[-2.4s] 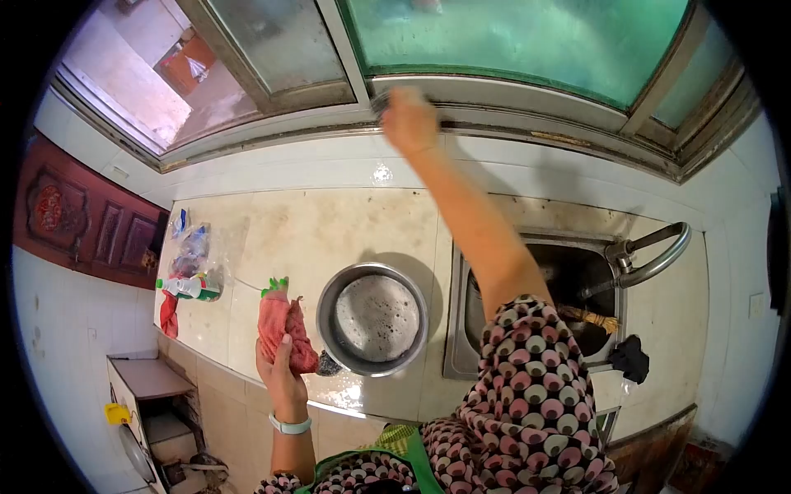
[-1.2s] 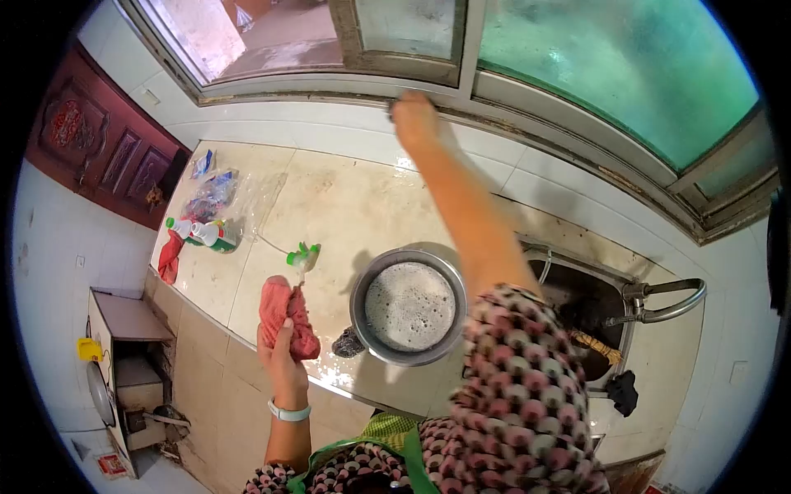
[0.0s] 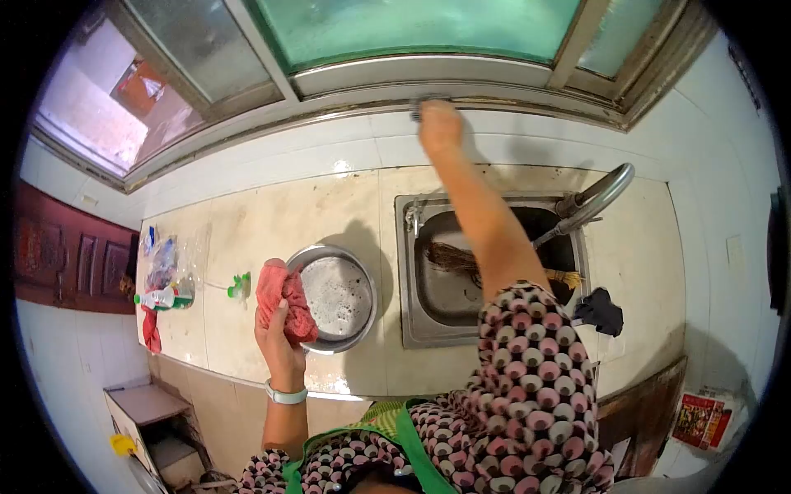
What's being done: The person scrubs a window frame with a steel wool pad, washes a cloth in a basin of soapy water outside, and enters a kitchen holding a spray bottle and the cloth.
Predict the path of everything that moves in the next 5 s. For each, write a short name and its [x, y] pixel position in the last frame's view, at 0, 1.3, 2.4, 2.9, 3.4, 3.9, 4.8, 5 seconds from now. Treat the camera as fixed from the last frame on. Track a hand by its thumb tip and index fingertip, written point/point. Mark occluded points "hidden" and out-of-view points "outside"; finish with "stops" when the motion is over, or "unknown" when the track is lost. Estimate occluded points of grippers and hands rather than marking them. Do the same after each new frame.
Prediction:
steel wool pad: [428, 105] [472, 97] [428, 91] [453, 98] [385, 96] [295, 110] [373, 103] [334, 109]
pinkish-red cloth: [283, 300] [282, 281] [245, 311] [248, 305] [233, 323] stops
left hand: [282, 301]/[278, 284] [280, 282]/[275, 268] [245, 314]/[239, 303] [247, 309]/[239, 295] [234, 323]/[229, 316] [228, 331]/[221, 319] [238, 332]/[232, 326] [234, 330]/[229, 324]
right hand: [431, 115]/[425, 108] [484, 99]/[485, 91] [413, 102]/[440, 84] [461, 100]/[464, 96] [391, 102]/[396, 100] [301, 116]/[300, 116] [382, 102]/[380, 95] [340, 109]/[336, 103]

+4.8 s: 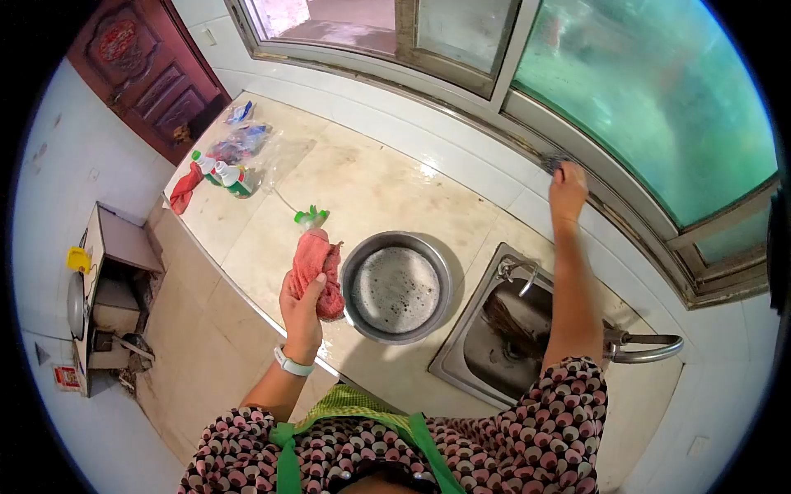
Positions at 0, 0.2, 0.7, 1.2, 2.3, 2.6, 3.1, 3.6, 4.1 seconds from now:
steel wool pad: [554, 163] [523, 143] [415, 85] [496, 123] [708, 297] [693, 297] [637, 204] [664, 231] [614, 176]
pinkish-red cloth: [318, 270] [309, 263] [238, 232] [237, 232] [349, 293] [350, 304] [409, 319] [425, 315] [442, 311]
left hand: [320, 273]/[314, 262] [312, 266]/[307, 256] [241, 234]/[239, 227] [238, 233]/[238, 226] [349, 295]/[348, 274] [353, 305]/[353, 284] [410, 321]/[405, 300] unknown
right hand: [561, 169]/[564, 162] [528, 147]/[529, 140] [414, 86]/[417, 87] [497, 129]/[503, 129] [706, 293]/[706, 298] [693, 299]/[698, 298] [640, 216]/[645, 207] [666, 237]/[670, 236] [622, 187]/[627, 188]

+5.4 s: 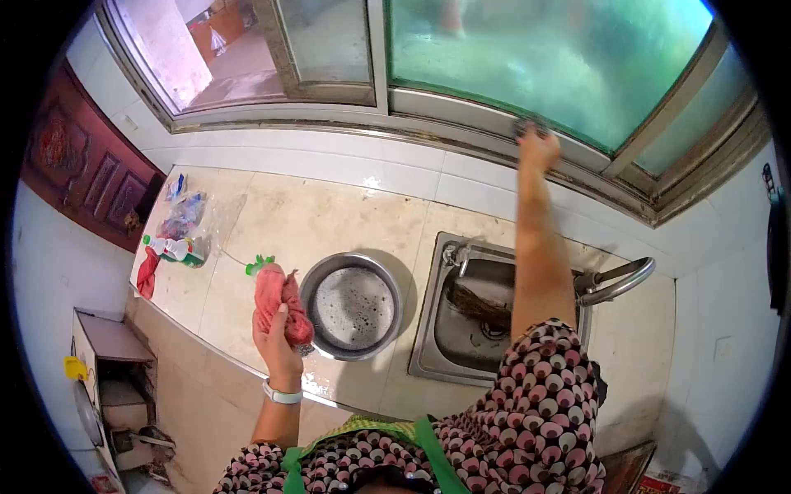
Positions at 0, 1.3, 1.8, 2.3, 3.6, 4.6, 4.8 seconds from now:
steel wool pad: [529, 128] [524, 132] [710, 88] [638, 159] [626, 151] [641, 133] [685, 96]
pinkish-red cloth: [281, 304] [252, 325] [332, 280] [410, 267] [421, 268] [414, 291] [415, 284]
left hand: [282, 303]/[276, 294] [250, 327]/[245, 315] [332, 281]/[323, 263] [413, 270]/[402, 255] [427, 271]/[411, 253] [421, 294]/[404, 276] [418, 288]/[401, 272]
right hand: [528, 117]/[531, 132] [522, 129]/[526, 136] [712, 91]/[718, 91] [643, 162]/[644, 160] [635, 156]/[632, 145] [647, 141]/[644, 133] [689, 102]/[690, 93]

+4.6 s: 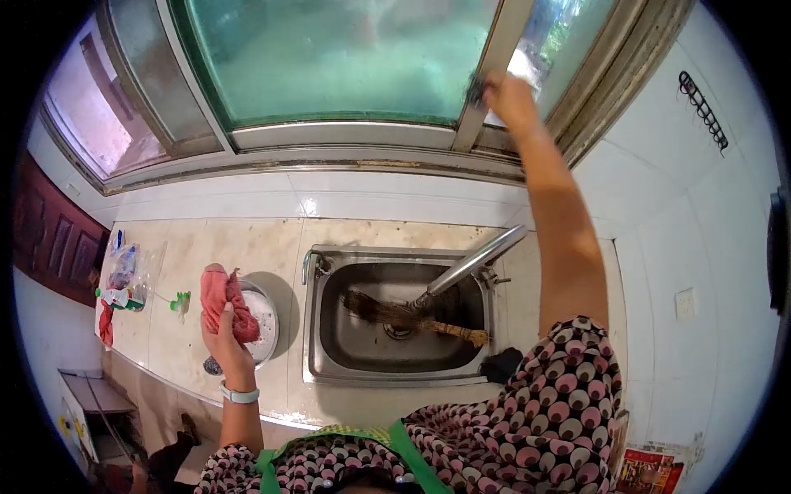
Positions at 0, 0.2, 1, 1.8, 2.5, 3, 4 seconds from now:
steel wool pad: [477, 91] [520, 27] hidden hidden [507, 101] [512, 22] outside
pinkish-red cloth: [226, 303] [223, 297] [224, 300] [243, 275] [240, 283] [240, 267] [292, 4]
left hand: [227, 304]/[220, 291] [221, 299]/[215, 288] [222, 301]/[215, 290] [241, 277]/[234, 265] [240, 284]/[234, 270] [242, 271]/[232, 250] [309, 28]/outside
right hand: [487, 97]/[483, 90] [526, 32]/[529, 22] [435, 150]/[436, 149] [509, 146]/[508, 146] [517, 109]/[511, 99] [504, 44]/[515, 13] outside

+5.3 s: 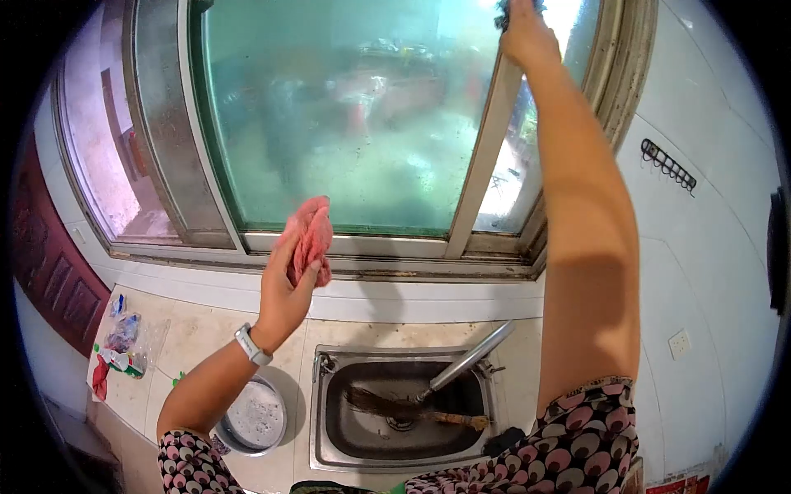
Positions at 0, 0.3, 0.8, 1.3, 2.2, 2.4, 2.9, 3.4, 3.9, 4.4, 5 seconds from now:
steel wool pad: [514, 12] [515, 16] [505, 74] outside [477, 192] [471, 223] [532, 264] [530, 287] [521, 294] [554, 319] [552, 320]
pinkish-red cloth: [310, 240] [304, 228] [331, 235] [310, 244] [382, 212] [402, 216] [492, 65] [498, 109] [502, 142] [477, 213] [485, 183]
left hand: [313, 259]/[301, 223] [308, 248]/[296, 212] [338, 261]/[320, 218] [318, 271]/[301, 229] [386, 228]/[386, 204] [405, 226]/[403, 199] [491, 79]/[496, 50] [542, 14]/[568, 14] [496, 159]/[514, 141] [465, 230]/[481, 214] [476, 196]/[488, 186]
right hand: [521, 23]/outside [512, 25]/[514, 7] [504, 98]/[505, 63] [517, 9]/outside [472, 212]/[484, 185] [479, 234]/[481, 224] [532, 261]/[532, 263] [531, 289]/[530, 287] [522, 296]/[520, 294] [555, 320]/[553, 318] [552, 321]/[549, 320]

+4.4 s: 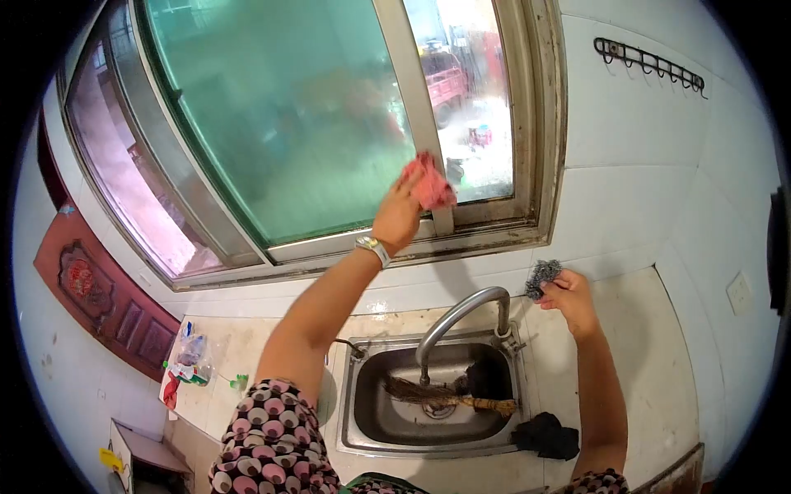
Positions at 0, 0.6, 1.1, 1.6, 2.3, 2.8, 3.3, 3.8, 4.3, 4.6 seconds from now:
steel wool pad: [543, 279] [548, 281] [547, 294] [574, 314] [508, 300] [526, 299] [562, 301] [523, 276] [531, 258] [529, 233]
pinkish-red cloth: [428, 183] [431, 152] [436, 230] [341, 246] [391, 240] [291, 259] [294, 248] [403, 235] [411, 241] [378, 243]
left hand: [420, 202]/[431, 182] [426, 167]/[436, 154] [434, 246]/[439, 238] [344, 260]/[346, 251] [381, 254]/[394, 238] [288, 271]/[290, 263] [301, 248]/[294, 242] [412, 242]/[415, 235] [397, 252]/[401, 241] [369, 247]/[374, 235]
right hand: [544, 280]/[543, 278] [547, 281]/[545, 282] [549, 296]/[547, 295] [576, 316]/[573, 313] [509, 298]/[507, 297] [526, 297]/[528, 294] [566, 302]/[562, 297] [526, 277]/[522, 273] [532, 257]/[532, 259] [534, 235]/[537, 228]

